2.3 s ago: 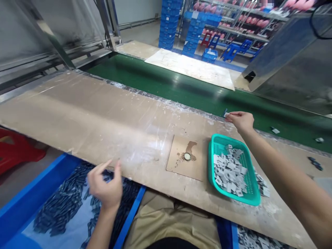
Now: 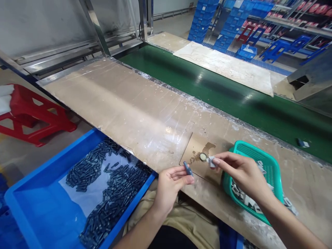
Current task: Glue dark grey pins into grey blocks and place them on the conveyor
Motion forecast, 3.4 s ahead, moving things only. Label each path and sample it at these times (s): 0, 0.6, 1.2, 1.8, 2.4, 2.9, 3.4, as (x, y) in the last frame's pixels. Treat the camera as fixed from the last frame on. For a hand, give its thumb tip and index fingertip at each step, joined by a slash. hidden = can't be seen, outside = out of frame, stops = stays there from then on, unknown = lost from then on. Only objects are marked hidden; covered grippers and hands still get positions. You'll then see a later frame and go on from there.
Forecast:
dark grey pin: (188, 169) (201, 165) (297, 128) stops
grey block: (212, 162) (207, 167) (305, 130) stops
dark grey pin: hidden hidden hidden (118, 167) (154, 181) (179, 179) (206, 173)
grey block: hidden hidden hidden (257, 159) (212, 156) (209, 157) (217, 175)
left hand: (196, 177)/(189, 167) (208, 170)/(207, 164) (117, 161)/(110, 153) (123, 166)/(121, 167) (152, 179)/(153, 174) (183, 182)/(180, 177) (212, 176)/(205, 169)
right hand: (212, 160)/(210, 162) (206, 168)/(205, 169) (272, 138)/(275, 141) (256, 162)/(253, 156) (211, 157)/(206, 150) (210, 158)/(206, 154) (219, 183)/(223, 173)

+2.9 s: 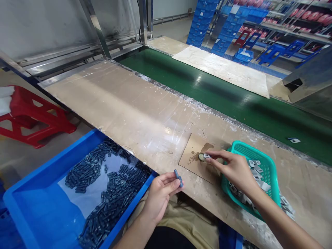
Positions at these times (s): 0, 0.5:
dark grey pin: (178, 178) (204, 171)
grey block: (207, 157) (215, 174)
left hand: (182, 180)/(179, 176) (210, 174)/(204, 168)
right hand: (208, 158)/(204, 154) (216, 181)/(221, 171)

